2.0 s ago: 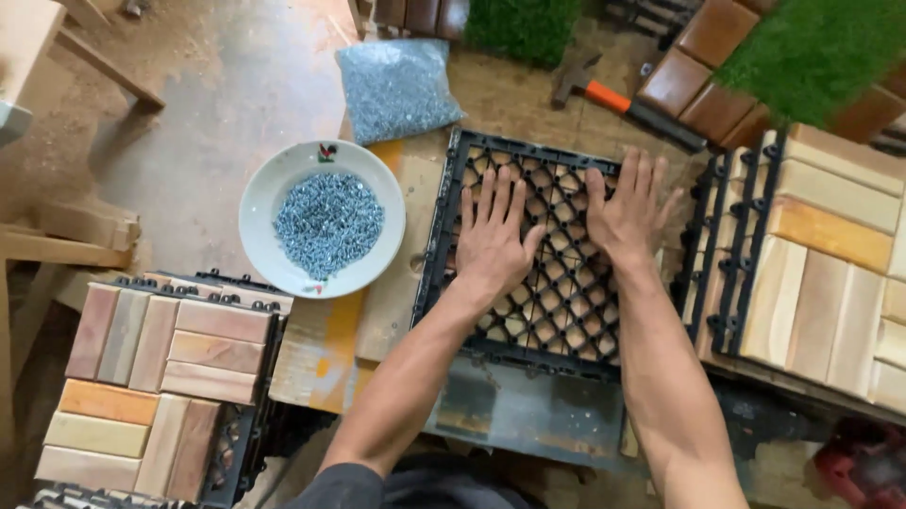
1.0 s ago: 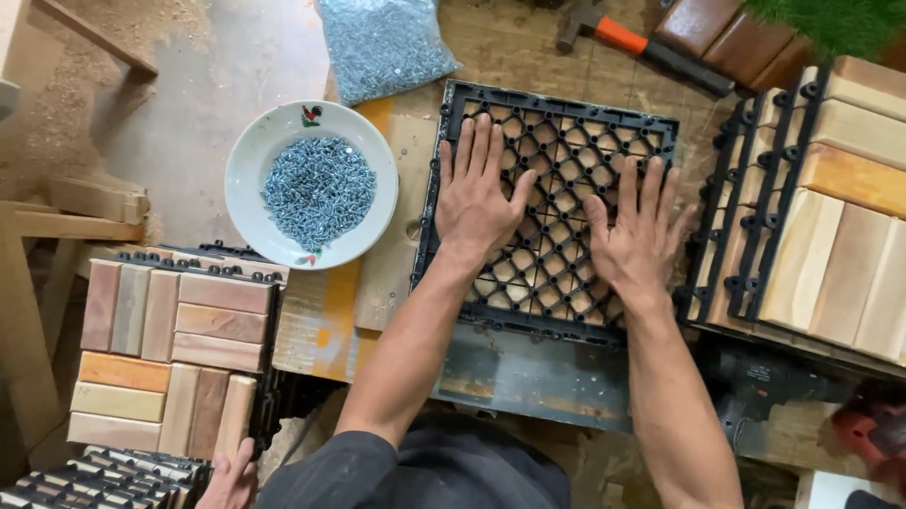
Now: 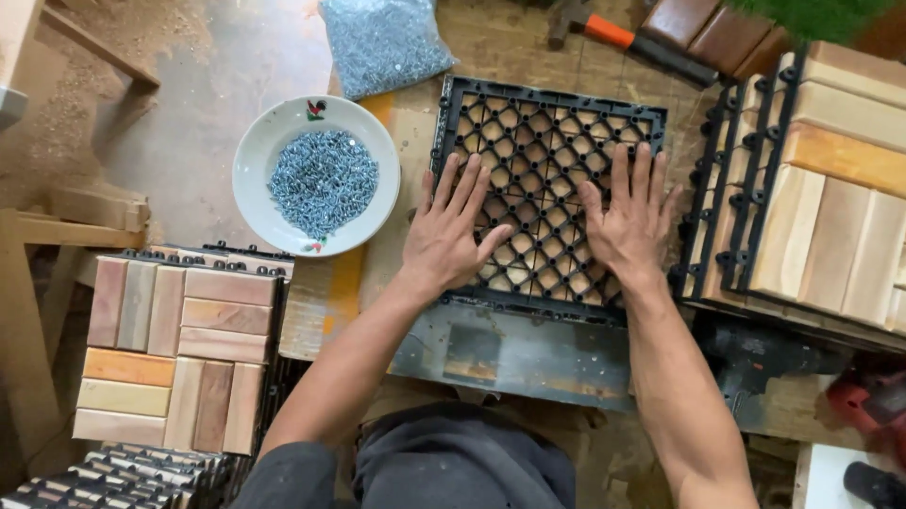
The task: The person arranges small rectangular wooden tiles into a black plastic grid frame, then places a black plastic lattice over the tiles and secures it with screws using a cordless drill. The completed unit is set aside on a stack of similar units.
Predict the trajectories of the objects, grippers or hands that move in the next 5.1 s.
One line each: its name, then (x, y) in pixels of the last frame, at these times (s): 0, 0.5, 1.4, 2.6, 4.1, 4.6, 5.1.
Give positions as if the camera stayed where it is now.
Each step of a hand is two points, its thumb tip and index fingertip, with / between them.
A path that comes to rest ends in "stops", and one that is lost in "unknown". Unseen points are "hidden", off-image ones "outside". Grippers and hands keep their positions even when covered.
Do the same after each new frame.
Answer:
black cordless drill: (746, 356) (746, 356) (746, 356) (735, 427) (502, 398) (576, 360) (528, 305)
small silver screw: hidden hidden hidden hidden (409, 284) (425, 309) (411, 313)
left hand: (512, 234)/(488, 172) (515, 233)/(489, 169) (494, 338)/(468, 262) (333, 196)/(326, 179) (389, 283)/(407, 280) (423, 289)/(434, 263) (455, 305)/(455, 240)
right hand: (582, 191)/(621, 148) (574, 247)/(612, 200) (564, 337)/(601, 292) (696, 417)/(815, 391) (473, 438)/(491, 355) (539, 383)/(550, 317) (481, 333)/(498, 326)

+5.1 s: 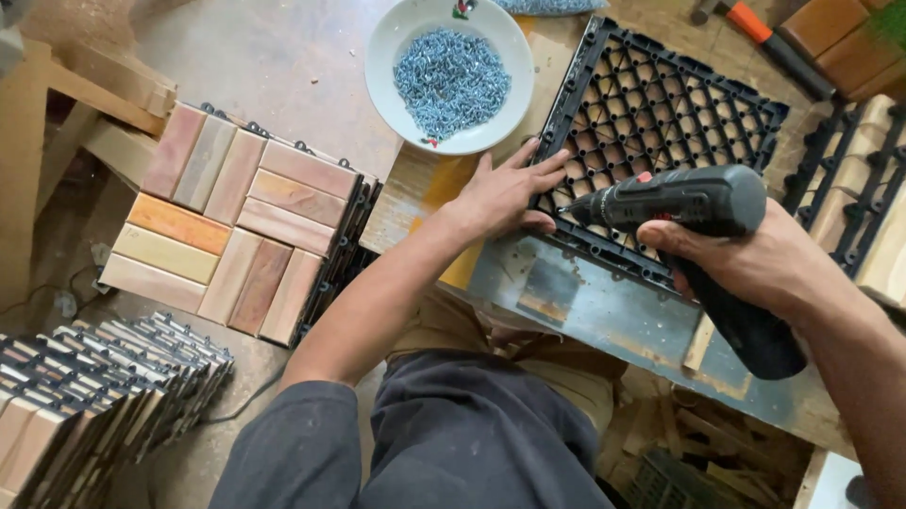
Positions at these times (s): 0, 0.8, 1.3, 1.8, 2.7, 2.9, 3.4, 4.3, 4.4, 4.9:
black cordless drill: (694, 219) (651, 185) (633, 204) (750, 262) (743, 304) (745, 307) (781, 271) (728, 226) (723, 227) (762, 268)
small silver screw: hidden hidden hidden hidden (605, 202) (608, 207) (635, 233) hidden hidden hidden
left hand: (552, 236)/(565, 175) (550, 237)/(564, 174) (549, 232)/(564, 175) (462, 102)/(455, 101) (588, 195)/(599, 194) (595, 202)/(605, 204) (606, 253)/(606, 177) (603, 255)/(602, 180) (602, 256)/(602, 180) (486, 94)/(471, 75)
right hand: (641, 236)/(647, 238) (603, 225)/(599, 186) (605, 251)/(586, 179) (716, 269)/(730, 222) (726, 312)/(724, 279) (719, 329)/(744, 261) (737, 277)/(738, 274) (681, 257)/(678, 206) (679, 261)/(674, 205) (715, 301)/(715, 226)

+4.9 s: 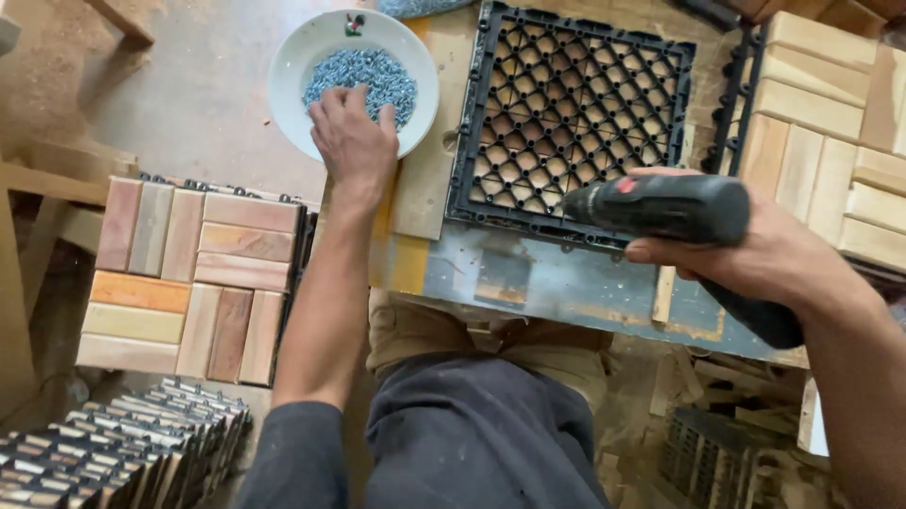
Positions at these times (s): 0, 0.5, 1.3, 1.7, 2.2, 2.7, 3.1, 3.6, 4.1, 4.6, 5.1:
black cordless drill: (672, 215) (716, 286) (732, 300) (741, 251) (691, 215) (671, 199) (660, 201) (741, 273) (704, 293) (694, 290) (729, 294)
left hand: (396, 107)/(378, 92) (396, 105)/(401, 95) (594, 213)/(604, 220) (578, 247)/(569, 157) (577, 246)/(568, 158) (488, 122)/(484, 88) (385, 108)/(373, 105) (365, 102)/(351, 92) (361, 118)/(357, 121) (345, 93)/(345, 80) (568, 177)/(575, 174)
right hand: (631, 259)/(624, 185) (700, 301)/(720, 230) (703, 331)/(734, 256) (691, 263)/(690, 226) (646, 241)/(640, 196) (633, 237)/(629, 187) (641, 251)/(615, 181) (699, 276)/(697, 275) (672, 297)/(672, 283) (660, 297)/(656, 280) (724, 302)/(695, 258)

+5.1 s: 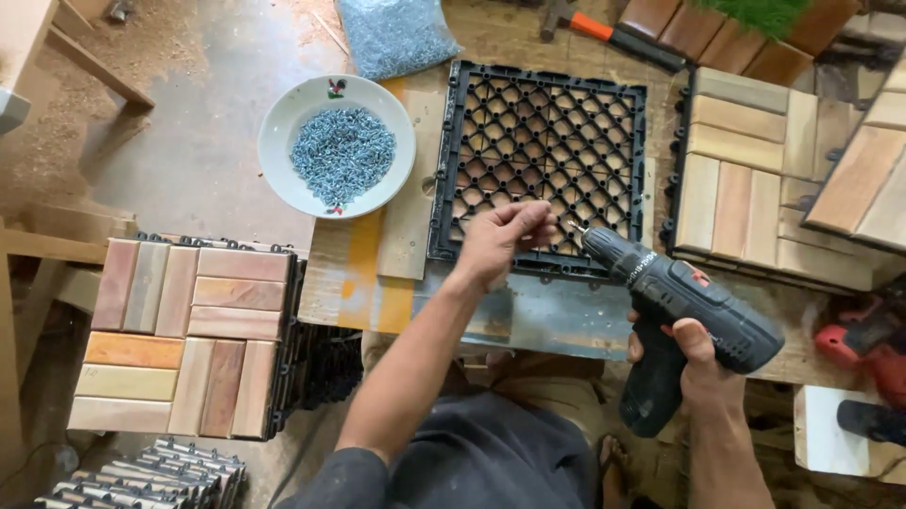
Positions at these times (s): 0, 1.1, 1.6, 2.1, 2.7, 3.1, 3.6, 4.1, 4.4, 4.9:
black cordless drill: (687, 311) (728, 276) (676, 236) (654, 241) (734, 258) (739, 336) (751, 352) (764, 256) (741, 233) (725, 220)
small silver screw: (552, 213) (597, 247) hidden hidden hidden hidden hidden hidden hidden hidden
small silver screw: hidden hidden hidden hidden hidden (612, 233) (631, 262) (636, 233) hidden hidden
left hand: (537, 210)/(544, 207) (585, 271)/(561, 192) (584, 275)/(560, 194) (566, 251)/(554, 194) (368, 155)/(363, 156) (588, 221)/(596, 222) (629, 249)/(632, 262) (613, 264)/(589, 185) stops
right hand: (680, 319)/(656, 279) (684, 278)/(681, 256) (632, 263)/(628, 226) (628, 283)/(607, 221) (690, 281)/(688, 241) (707, 344)/(691, 326) (713, 369)/(747, 303) (714, 271)/(718, 263) (693, 251)/(692, 244) (686, 248)/(680, 215)

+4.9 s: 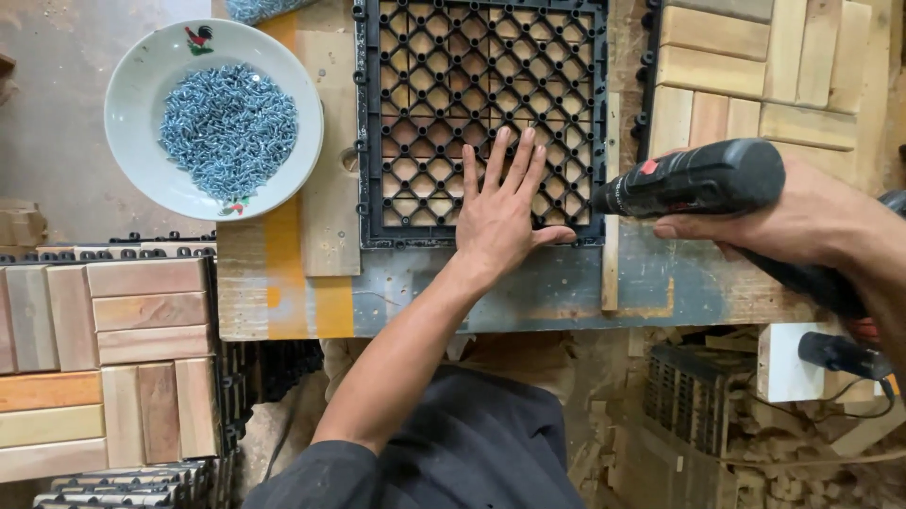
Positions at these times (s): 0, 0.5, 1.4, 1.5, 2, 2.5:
black cordless drill: (701, 191) (743, 241) (641, 303) (643, 306) (677, 328) (763, 156)
small silver screw: hidden hidden (474, 184) (494, 195) (545, 225) (607, 142)
left hand: (577, 237)/(543, 143) (290, 150)/(254, 132) (455, 195)/(462, 176) (473, 191)/(488, 181) (537, 213)/(549, 224) (581, 193)/(535, 103)
right hand: (656, 231)/(648, 183) (692, 265)/(695, 208) (605, 331)/(601, 286) (607, 334)/(612, 268) (639, 360)/(676, 266) (705, 167)/(725, 158)

